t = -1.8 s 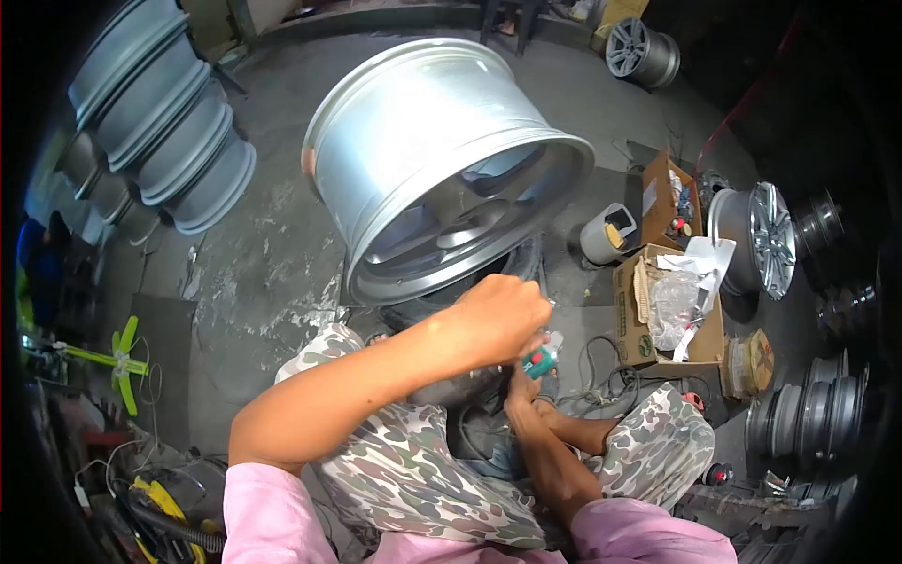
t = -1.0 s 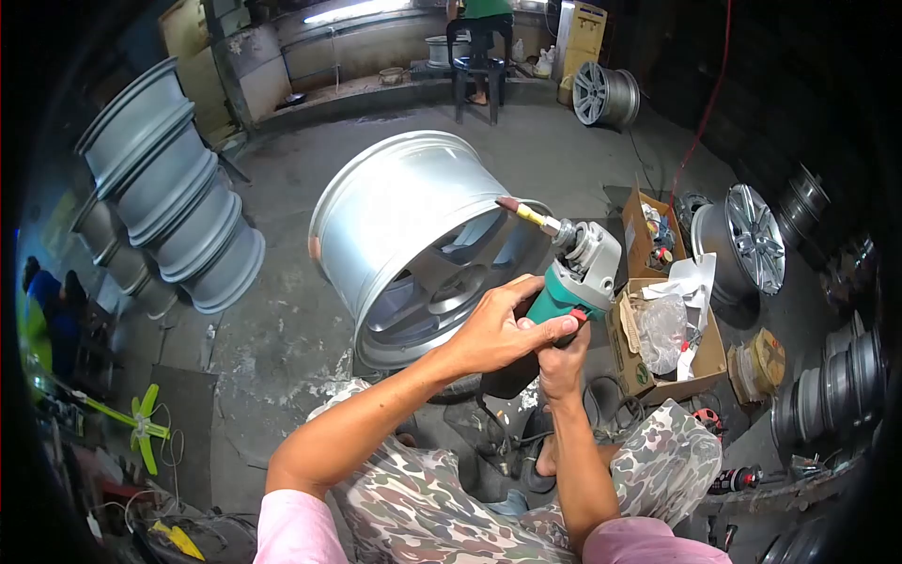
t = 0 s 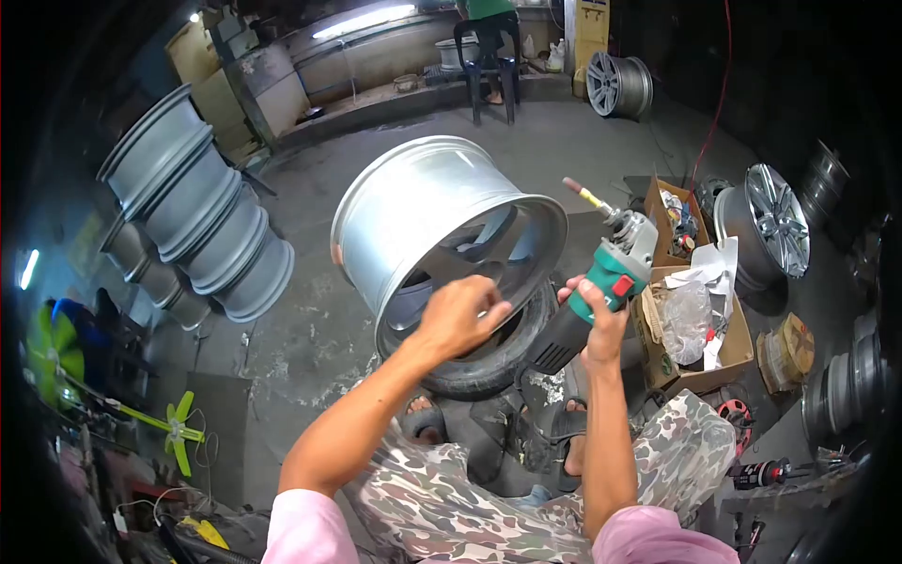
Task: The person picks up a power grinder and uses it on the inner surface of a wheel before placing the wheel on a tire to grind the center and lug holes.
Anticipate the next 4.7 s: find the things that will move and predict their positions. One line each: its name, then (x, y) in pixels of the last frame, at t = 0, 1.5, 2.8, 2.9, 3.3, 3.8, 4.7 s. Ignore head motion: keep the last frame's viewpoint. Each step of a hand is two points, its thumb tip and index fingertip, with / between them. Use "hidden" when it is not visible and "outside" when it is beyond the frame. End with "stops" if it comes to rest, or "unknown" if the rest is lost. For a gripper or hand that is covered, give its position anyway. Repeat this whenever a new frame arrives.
green and gray power grinder: (605, 282) (583, 298) (557, 342) (545, 343) (533, 332) stops
silver five-spoke wheel: (444, 250) (464, 256) stops
left hand: (507, 300)/(489, 299) (419, 201)/(381, 226) (570, 377)/(550, 348) (560, 363)/(546, 341) (552, 344)/(530, 332) stops
right hand: (583, 284)/(585, 274) (574, 296)/(567, 299) (533, 358)/(552, 340) (529, 361)/(544, 344) (515, 344)/(535, 327) (513, 342)/(542, 317) (511, 339)/(528, 322)

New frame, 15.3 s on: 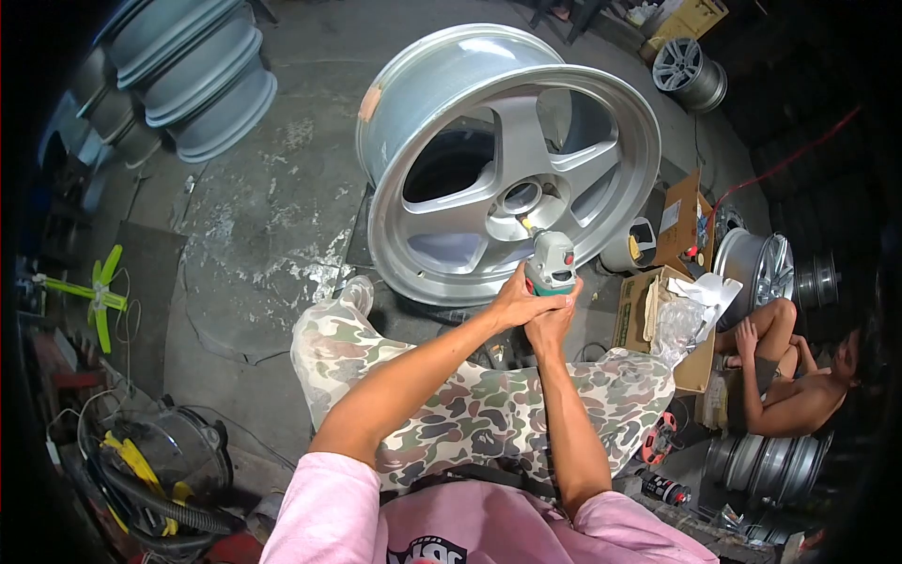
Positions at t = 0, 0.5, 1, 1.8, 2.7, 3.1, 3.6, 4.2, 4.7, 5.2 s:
green and gray power grinder: (550, 275) (552, 281) (552, 280) (547, 275) (553, 282) (552, 278) (567, 289) (531, 270) (532, 271) (544, 276)
left hand: (566, 301)/(548, 265) (567, 308)/(544, 268) (566, 308)/(542, 270) (561, 303)/(541, 263) (568, 312)/(548, 271) (566, 307)/(543, 268) (589, 326)/(558, 279) (558, 294)/(530, 264) unknown
right hand: (529, 286)/(564, 273) (527, 290)/(562, 279) (524, 292)/(564, 279) (523, 287)/(557, 275) (532, 294)/(563, 282) (529, 290)/(563, 278) (537, 300)/(583, 282) (508, 277)/(549, 262) (515, 280)/(555, 263) (526, 306)/(576, 267)

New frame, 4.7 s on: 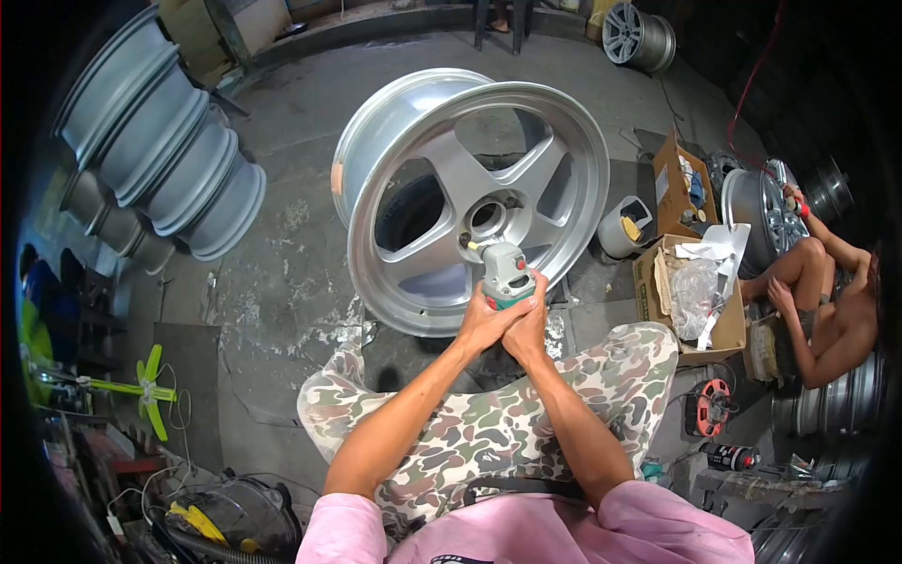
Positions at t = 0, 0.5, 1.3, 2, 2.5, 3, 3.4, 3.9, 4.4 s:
green and gray power grinder: (507, 286) (513, 288) (510, 288) (509, 287) (543, 298) (558, 298) (578, 294) (570, 293) (547, 288)
right hand: (493, 299)/(528, 272) (497, 321)/(540, 271) (492, 301)/(523, 283) (512, 293)/(529, 277) (518, 304)/(554, 280) (540, 297)/(571, 279) (557, 289)/(593, 278) (551, 299)/(596, 275) (526, 299)/(571, 267)

